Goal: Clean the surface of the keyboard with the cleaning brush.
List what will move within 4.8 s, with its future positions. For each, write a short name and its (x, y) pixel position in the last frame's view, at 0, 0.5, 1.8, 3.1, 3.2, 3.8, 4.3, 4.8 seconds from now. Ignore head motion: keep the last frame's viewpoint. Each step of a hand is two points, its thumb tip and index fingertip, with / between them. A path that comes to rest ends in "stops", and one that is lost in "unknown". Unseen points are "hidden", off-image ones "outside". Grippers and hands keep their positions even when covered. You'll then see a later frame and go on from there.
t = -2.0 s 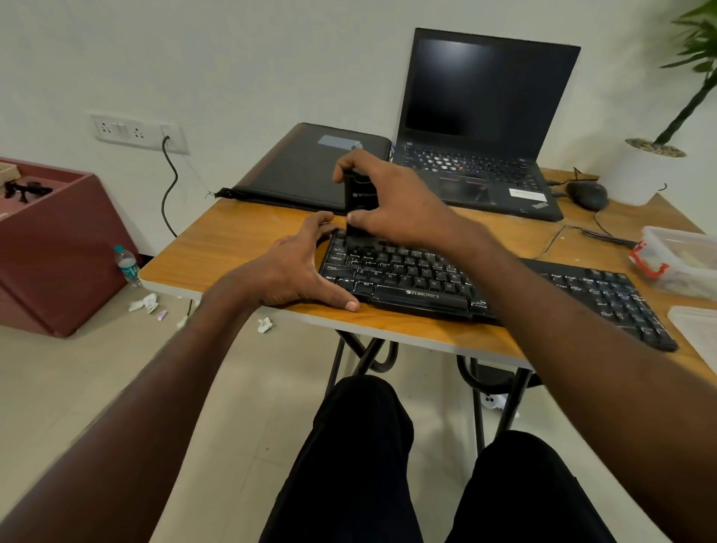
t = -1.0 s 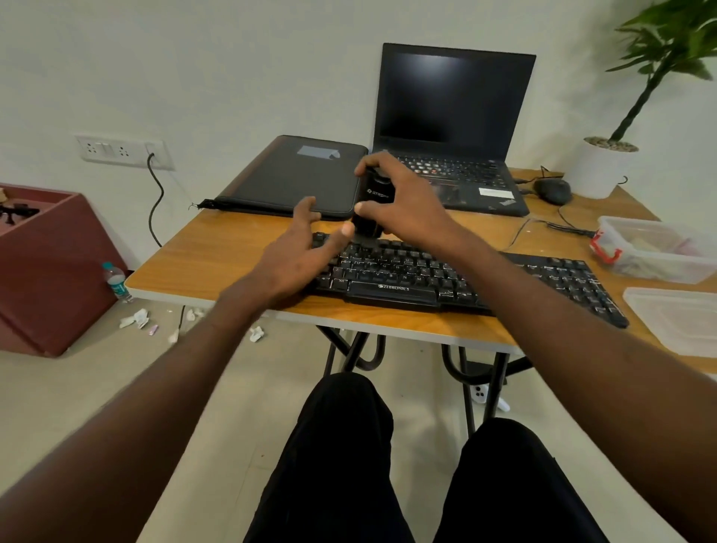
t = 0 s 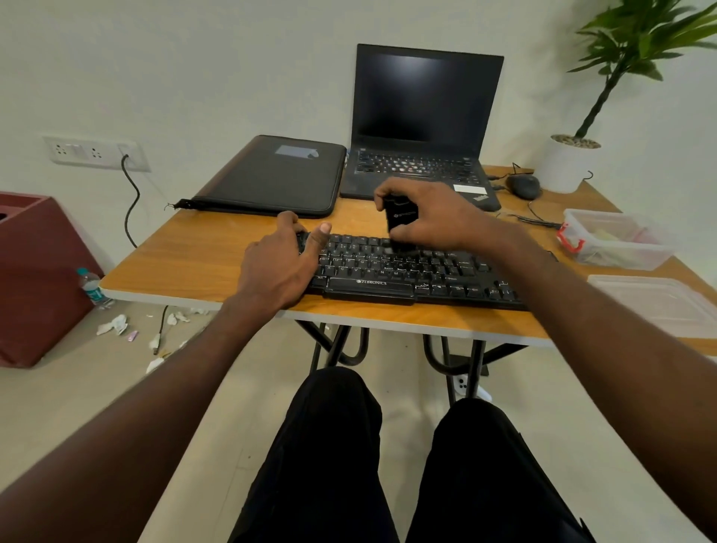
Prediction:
black cleaning brush: (401, 219) (388, 212) (463, 224) (521, 222) (518, 216) (522, 228) (554, 228) (554, 225)
left hand: (328, 223)/(301, 223) (356, 224)/(327, 211) (354, 227)/(333, 224) (467, 253)/(425, 236) (466, 254)/(425, 239) (459, 253)/(424, 247) stops
right hand: (390, 231)/(377, 204) (378, 221)/(368, 189) (451, 231)/(446, 204) (505, 221)/(504, 206) (501, 218)/(502, 203) (503, 222)/(501, 207) (531, 223)/(529, 210) (546, 221)/(548, 208)

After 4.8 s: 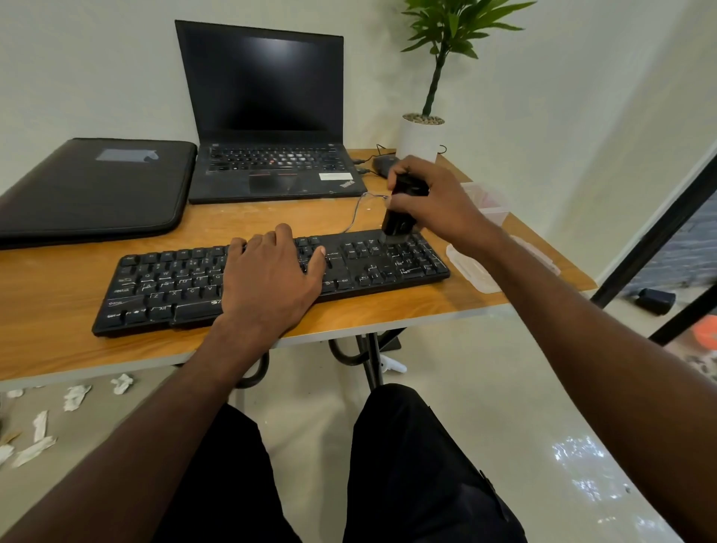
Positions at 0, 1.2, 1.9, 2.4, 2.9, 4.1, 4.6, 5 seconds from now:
black cleaning brush: (403, 205) (404, 204) (250, 219) (113, 240) (103, 233) (141, 240) (201, 231) (204, 225)
left hand: (319, 248)/(287, 249) (319, 250)/(284, 246) (145, 300)/(116, 233) (154, 335)/(108, 233) (153, 331)/(113, 239) (151, 334)/(116, 241) stops
right hand: (395, 202)/(394, 188) (384, 206)/(385, 199) (233, 187)/(239, 170) (118, 252)/(66, 206) (107, 251)/(41, 217) (146, 240)/(97, 219) (200, 231)/(154, 210) (209, 229)/(162, 204)

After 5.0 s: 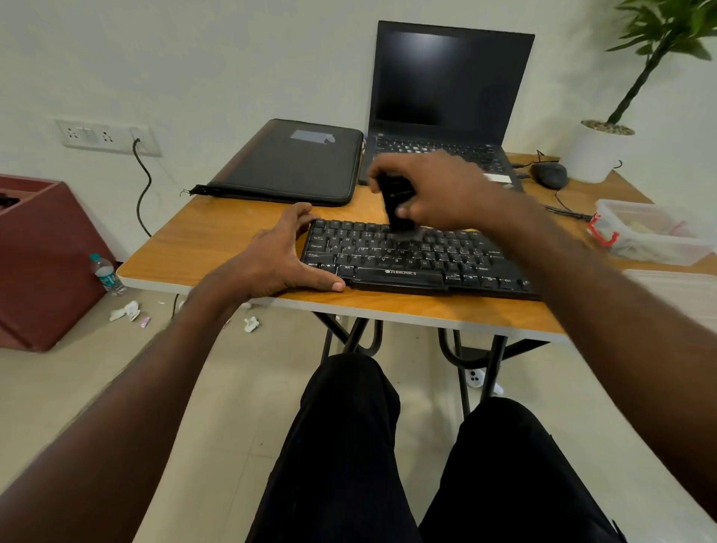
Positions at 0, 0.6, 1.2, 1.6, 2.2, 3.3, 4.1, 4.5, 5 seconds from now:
black cleaning brush: (398, 204) (409, 215) (429, 210) (453, 208) (474, 212) (491, 222) (514, 219) (520, 232) (573, 214)
left hand: (342, 287)/(317, 207) (342, 287)/(318, 206) (402, 221)/(368, 197) (406, 232)/(369, 214) (394, 231)/(368, 220) (391, 230)/(364, 220) (447, 237)/(417, 228) stops
right hand: (399, 208)/(372, 181) (412, 221)/(386, 193) (409, 207)/(414, 181) (434, 212)/(436, 187) (456, 212)/(449, 197) (469, 213)/(466, 200) (502, 205)/(505, 194) (508, 220)/(507, 210) (560, 202)/(559, 192)

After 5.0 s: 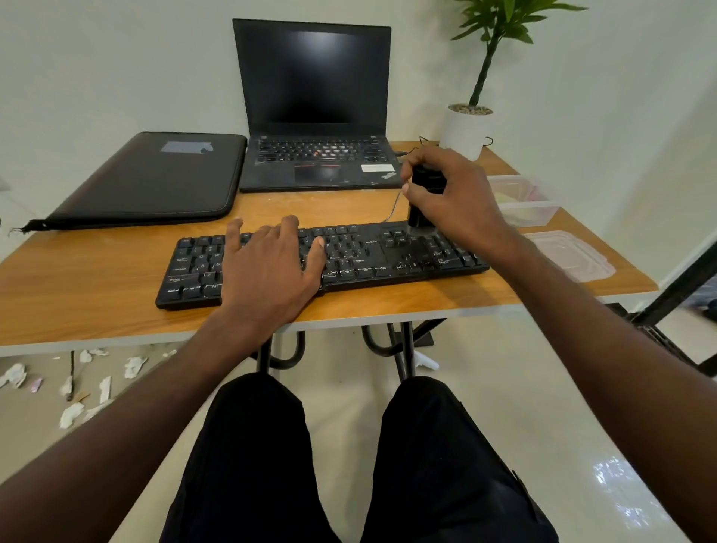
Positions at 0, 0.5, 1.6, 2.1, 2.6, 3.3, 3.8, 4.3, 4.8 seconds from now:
black cleaning brush: (423, 196) (443, 195) (471, 189) (461, 203) (488, 217) (476, 191) (478, 200) (456, 183) (464, 198)
left hand: (316, 236)/(293, 229) (355, 244)/(334, 229) (353, 247)/(335, 235) stops
right hand: (410, 186)/(407, 176) (423, 192)/(425, 172) (452, 196)/(486, 164) (446, 211)/(465, 177) (474, 216)/(482, 188) (455, 200)/(482, 169) (459, 213)/(480, 180) (438, 200)/(455, 162) (448, 219)/(461, 175)

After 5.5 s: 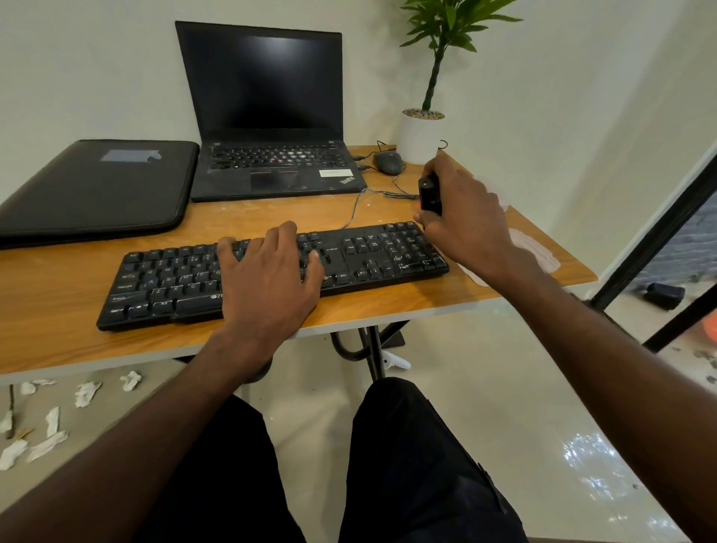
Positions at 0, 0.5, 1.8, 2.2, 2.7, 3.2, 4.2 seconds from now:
black cleaning brush: (430, 199) (245, 209) (109, 245) (168, 235) (169, 232) (210, 234) (210, 228)
left hand: (315, 252)/(293, 235) (136, 297)/(106, 231) (146, 327)/(109, 240) (140, 329)/(111, 241) stops
right hand: (409, 216)/(421, 175) (228, 221)/(223, 156) (120, 257)/(59, 198) (171, 240)/(122, 193) (182, 239)/(133, 199) (196, 233)/(156, 190) (227, 239)/(172, 194)

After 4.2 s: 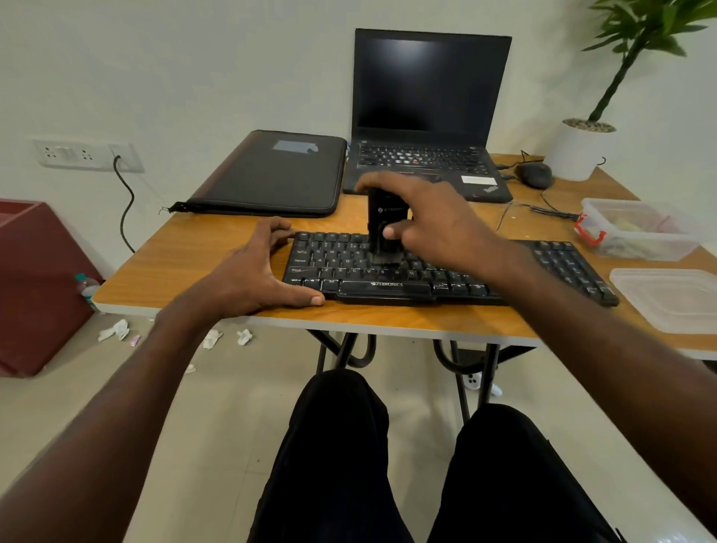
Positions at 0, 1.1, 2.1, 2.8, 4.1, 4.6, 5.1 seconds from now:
black cleaning brush: (385, 222) (409, 217) (416, 224) (450, 223) (458, 222) (504, 212) (499, 215)
left hand: (320, 301)/(296, 224) (321, 301)/(296, 226) (374, 243)/(370, 224) (369, 253)/(363, 233) stops
right hand: (396, 234)/(362, 187) (412, 227)/(384, 178) (421, 237)/(408, 181) (449, 231)/(445, 171) (457, 237)/(457, 182) (500, 220)/(507, 166) (496, 223)/(492, 167)

